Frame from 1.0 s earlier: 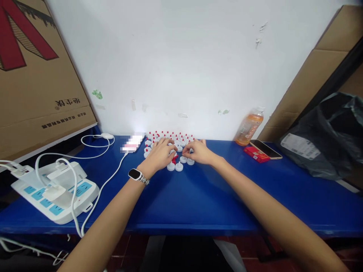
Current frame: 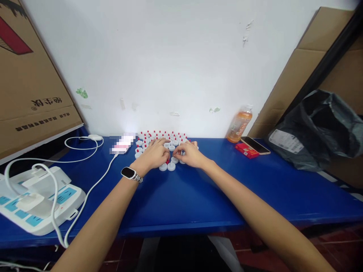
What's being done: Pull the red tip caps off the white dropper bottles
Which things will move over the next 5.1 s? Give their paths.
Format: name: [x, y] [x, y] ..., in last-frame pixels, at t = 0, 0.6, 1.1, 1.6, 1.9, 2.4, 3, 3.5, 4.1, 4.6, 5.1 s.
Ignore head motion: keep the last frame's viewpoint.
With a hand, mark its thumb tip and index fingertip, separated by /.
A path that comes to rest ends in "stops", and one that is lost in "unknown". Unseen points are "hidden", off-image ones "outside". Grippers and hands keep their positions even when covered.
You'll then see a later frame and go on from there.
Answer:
white dropper bottle top: hidden hidden [185, 142] [174, 149] [173, 144] [173, 146] [181, 146] [175, 150] hidden hidden hidden
left hand: [166, 154]/[168, 160] [168, 150]/[173, 154] [160, 143]/[166, 145] [169, 148]/[169, 151] [167, 141]/[167, 150] [170, 147]/[168, 152] [158, 136]/[156, 149] [165, 155]/[168, 153] [161, 151]/[161, 152] [161, 150]/[161, 153] [164, 146]/[162, 152]
right hand: [174, 156]/[173, 158] [191, 145]/[190, 142] [184, 142]/[183, 141] [171, 151]/[169, 147] [172, 147]/[169, 142] [167, 149]/[171, 139] [178, 148]/[176, 145] [172, 147]/[171, 149] [170, 153]/[170, 154] [169, 139]/[171, 139] [169, 145]/[167, 142]

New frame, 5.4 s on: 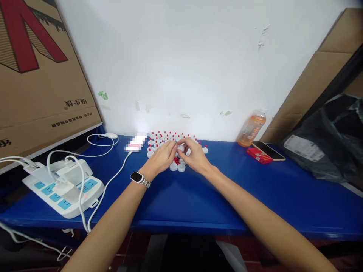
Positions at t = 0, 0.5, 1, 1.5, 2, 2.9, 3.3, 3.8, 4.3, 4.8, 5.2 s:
white dropper bottle top: [181, 148] [193, 144] [189, 163] hidden hidden hidden hidden hidden hidden hidden hidden
white dropper bottle top: hidden hidden hidden [193, 144] [185, 151] [195, 141] [190, 144] hidden hidden hidden hidden
white dropper bottle top: hidden hidden hidden hidden hidden hidden hidden hidden [174, 142] [180, 146] [184, 152]
left hand: [177, 147]/[178, 151] [177, 152]/[176, 154] [179, 154]/[177, 157] [178, 154]/[178, 158] [181, 149]/[178, 153] [165, 137]/[166, 149] [174, 152]/[177, 153] [160, 150]/[165, 151] [162, 150]/[166, 152] [172, 148]/[174, 149] [181, 150]/[180, 155]
right hand: [180, 150]/[177, 146] [192, 144]/[190, 142] [191, 163]/[188, 161] [192, 143]/[194, 142] [184, 152]/[181, 151] [195, 142]/[188, 140] [188, 142]/[186, 141] [170, 142]/[169, 143] [174, 140]/[174, 141] [181, 148]/[179, 146] [182, 154]/[178, 148]

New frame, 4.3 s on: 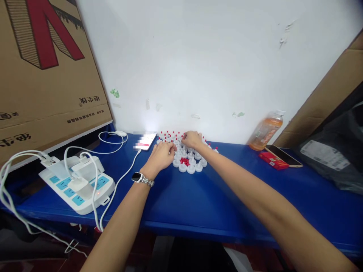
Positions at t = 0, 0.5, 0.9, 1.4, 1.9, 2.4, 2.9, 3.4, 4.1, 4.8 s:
white dropper bottle top: [184, 142] [192, 147] [197, 153] [206, 143] hidden hidden hidden hidden hidden hidden
white dropper bottle top: hidden hidden hidden hidden hidden hidden [178, 141] [193, 146] [213, 139] [204, 142]
left hand: [173, 150]/[177, 152] [184, 148]/[186, 149] [194, 150]/[192, 156] [189, 150]/[185, 154] [176, 142]/[178, 147] [173, 141]/[174, 146] [169, 138]/[170, 144] [187, 146]/[185, 148] [179, 137]/[178, 148] [188, 153]/[186, 156]
right hand: [184, 140]/[184, 141] [194, 149]/[191, 146] [195, 155]/[191, 149] [206, 143]/[205, 142] [186, 135]/[184, 136] [184, 141]/[182, 141] [177, 140]/[178, 139] [192, 147]/[190, 144] [211, 141]/[207, 136] [204, 139]/[202, 139]

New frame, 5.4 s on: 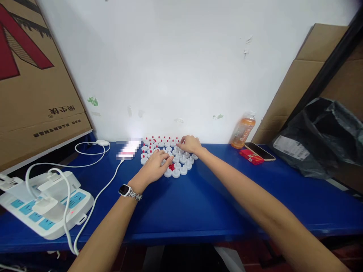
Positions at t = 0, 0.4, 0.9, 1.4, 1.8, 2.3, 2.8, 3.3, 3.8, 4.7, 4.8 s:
white dropper bottle top: hidden [177, 145] [177, 154] [178, 153] [198, 146] [190, 161] hidden hidden hidden hidden hidden
white dropper bottle top: [176, 174] [176, 174] [176, 174] [176, 174] [176, 174] [176, 174] [176, 174] [175, 173] [173, 172] [174, 167] [174, 167]
white dropper bottle top: hidden hidden hidden hidden [183, 170] [183, 170] [180, 180] [175, 180] [178, 171] [183, 158] hidden
left hand: [173, 158]/[169, 166] [170, 156]/[166, 163] [174, 155]/[171, 158] [174, 150]/[174, 158] [151, 141]/[153, 153] [173, 164]/[172, 161] [168, 171]/[169, 166] [166, 175]/[162, 177] [167, 172]/[163, 174] stops
right hand: [177, 145]/[181, 144] [177, 143]/[177, 144] [175, 155]/[172, 152] [179, 155]/[173, 153] [194, 148]/[190, 148] [188, 161]/[189, 161] [181, 178]/[181, 178] [175, 179]/[176, 177] [174, 171]/[176, 173] [181, 160]/[180, 157] [179, 154]/[177, 150]

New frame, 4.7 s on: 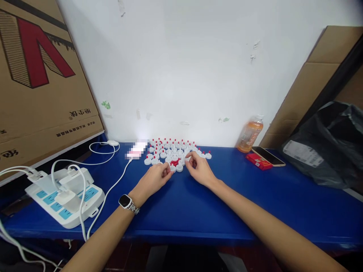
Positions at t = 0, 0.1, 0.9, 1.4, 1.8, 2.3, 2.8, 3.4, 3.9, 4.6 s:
white dropper bottle top: hidden hidden hidden [164, 151] [174, 149] [184, 154] [182, 150] [192, 155] [195, 159] hidden
small red tip cap: hidden hidden hidden [163, 148] [173, 145] [181, 150] hidden hidden hidden hidden
left hand: [173, 171]/[169, 176] [173, 172]/[169, 176] [174, 176]/[171, 180] [165, 179]/[161, 183] [166, 160]/[165, 166] [182, 152]/[181, 158] [179, 141]/[179, 152] [188, 159]/[186, 164] [175, 147]/[174, 152] [178, 154]/[181, 157]
right hand: [186, 161]/[186, 159] [185, 155]/[183, 152] [177, 148]/[176, 147] [161, 153]/[163, 151] [174, 147]/[174, 146] [182, 155]/[182, 150] [184, 149]/[178, 146] [187, 163]/[186, 151] [193, 158]/[191, 156] [194, 161]/[192, 159]

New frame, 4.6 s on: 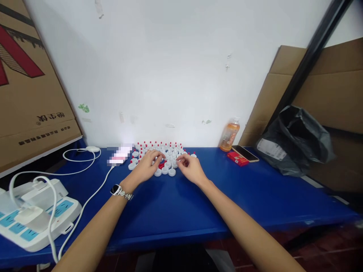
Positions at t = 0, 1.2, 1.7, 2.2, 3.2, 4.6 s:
white dropper bottle top: hidden [174, 162] [189, 154] [184, 164] hidden hidden
left hand: [163, 158]/[166, 160] [171, 161]/[170, 167] [150, 144]/[151, 156] [161, 156]/[162, 159] [182, 156]/[182, 159] [166, 161]/[165, 164]
right hand: [179, 163]/[177, 161] [173, 165]/[171, 160] [185, 155]/[182, 151] [184, 163]/[183, 162] [192, 154]/[191, 153] [185, 163]/[184, 163]

